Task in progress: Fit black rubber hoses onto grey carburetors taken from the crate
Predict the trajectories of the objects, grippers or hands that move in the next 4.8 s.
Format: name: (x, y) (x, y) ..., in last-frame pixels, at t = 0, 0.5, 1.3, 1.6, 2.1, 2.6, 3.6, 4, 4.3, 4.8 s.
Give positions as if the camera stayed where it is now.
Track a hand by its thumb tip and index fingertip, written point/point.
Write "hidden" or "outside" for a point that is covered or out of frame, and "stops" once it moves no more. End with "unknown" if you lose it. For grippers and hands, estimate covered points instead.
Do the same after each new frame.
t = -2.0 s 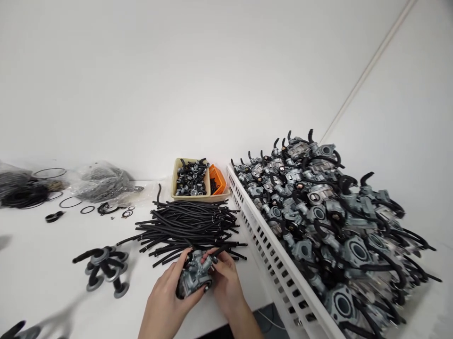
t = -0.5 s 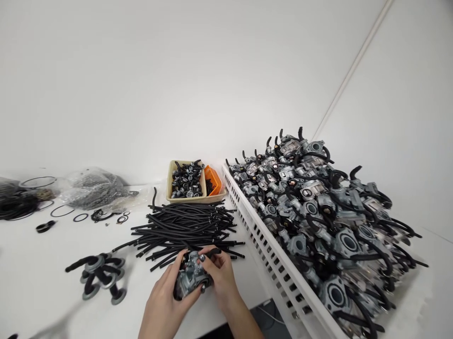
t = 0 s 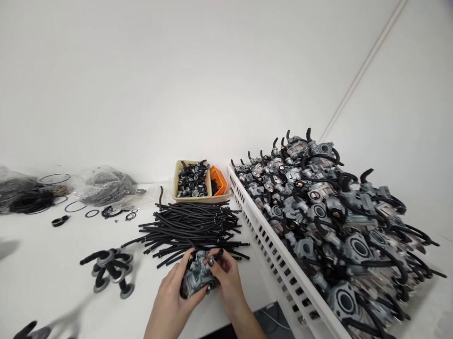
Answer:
right hand: (209, 259)/(209, 258) (215, 263)/(214, 263) (208, 267)/(211, 257) (207, 263)/(209, 252) (208, 263)/(210, 261) (211, 267)/(212, 259) (210, 264)/(213, 252) (211, 262)/(213, 262) (212, 265)/(214, 264) (214, 268)/(213, 260)

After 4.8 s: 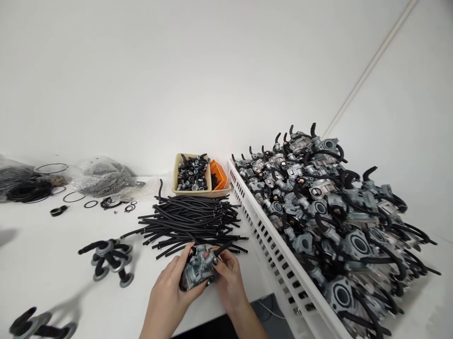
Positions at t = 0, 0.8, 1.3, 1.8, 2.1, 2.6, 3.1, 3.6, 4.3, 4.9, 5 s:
left hand: (195, 275)/(191, 242) (199, 283)/(195, 245) (203, 287)/(197, 246) (202, 285)/(194, 244) (200, 284)/(194, 243) (200, 283)/(194, 244) (198, 283)/(193, 244) stops
right hand: (213, 260)/(212, 252) (210, 260)/(213, 251) (211, 259)/(211, 259) (217, 263)/(213, 254) (217, 263)/(213, 253) (209, 259)/(212, 257) (212, 260)/(211, 254) (211, 258)/(207, 252) (222, 251)/(212, 259) (227, 254)/(219, 249) (227, 256)/(221, 245)

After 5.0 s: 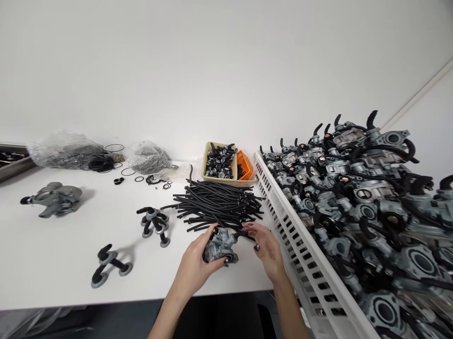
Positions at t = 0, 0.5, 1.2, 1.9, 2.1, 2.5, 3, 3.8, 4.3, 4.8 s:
grey carburetor: (220, 247) (220, 246) (210, 247) (202, 243) (200, 245) (197, 259) (196, 252) (200, 251) (200, 246) (200, 246)
metal cap with black rubber elbow: hidden hidden hidden hidden hidden hidden (216, 169) (239, 165) (238, 233) (236, 227)
left hand: (219, 256)/(216, 223) (220, 256)/(215, 222) (208, 243)/(205, 222) (195, 239)/(197, 221) (195, 240)/(197, 222) (162, 248)/(194, 227) (180, 235)/(194, 230) (183, 234)/(194, 227) (191, 234)/(194, 224) (189, 235)/(193, 224)
right hand: (252, 240)/(246, 229) (249, 237)/(246, 235) (228, 227)/(223, 218) (212, 226)/(212, 204) (205, 246)/(213, 213) (197, 260)/(194, 230) (216, 170)/(211, 166) (245, 161)/(244, 162) (238, 235)/(239, 224) (240, 229)/(233, 219)

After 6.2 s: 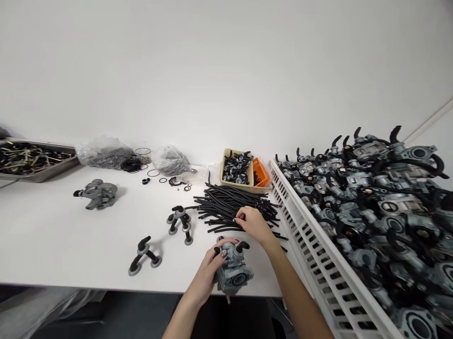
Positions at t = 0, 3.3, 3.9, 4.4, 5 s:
grey carburetor: (232, 269) hidden hidden (220, 244) (234, 260)
long black rubber hose: (249, 226) (285, 317) (285, 293) (280, 274) (253, 249)
right hand: (237, 217)/(237, 219) (240, 270)/(241, 273) (238, 264)/(238, 268) (246, 266)/(243, 262) (245, 258)/(250, 249)

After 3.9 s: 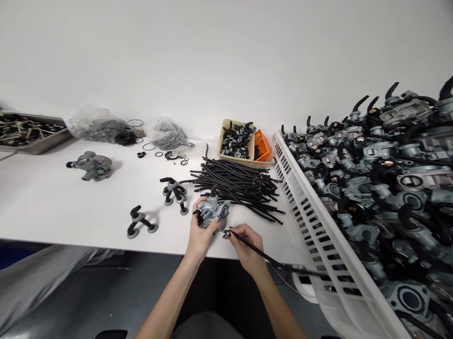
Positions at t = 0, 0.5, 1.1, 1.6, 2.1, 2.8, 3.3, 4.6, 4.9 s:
grey carburetor: hidden (211, 217) (224, 232) (222, 236) (223, 246) (225, 257) hidden (218, 224) (219, 225)
long black rubber hose: (273, 262) (269, 245) (244, 222) (233, 247) (233, 226) (212, 246) hidden (232, 234) (233, 234)
right hand: (229, 235)/(229, 239) (236, 237)/(234, 234) (236, 230)/(242, 221) (234, 239)/(235, 211) (239, 258)/(226, 218) (244, 278)/(220, 227) (253, 250)/(251, 251) (235, 243)/(236, 235) (223, 240)/(234, 211)

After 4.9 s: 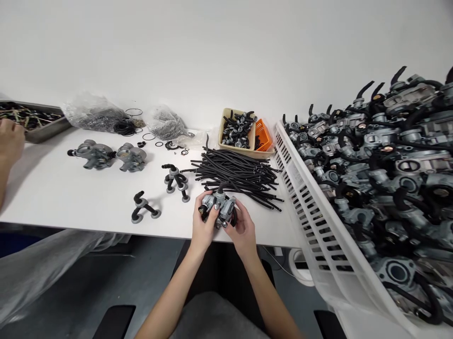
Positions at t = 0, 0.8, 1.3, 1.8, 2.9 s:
grey carburetor: (219, 209) (221, 209) (219, 212) (218, 220) (270, 210)
long black rubber hose: (233, 218) (235, 216) (225, 228) (220, 237) hidden
left hand: (216, 204)/(213, 193) (216, 201)/(216, 194) (203, 195)/(216, 194) (203, 195)/(228, 204) unknown
right hand: (223, 222)/(234, 197) (228, 216)/(233, 200) (244, 201)/(236, 189) (222, 190)/(218, 190) (262, 222)/(277, 191)

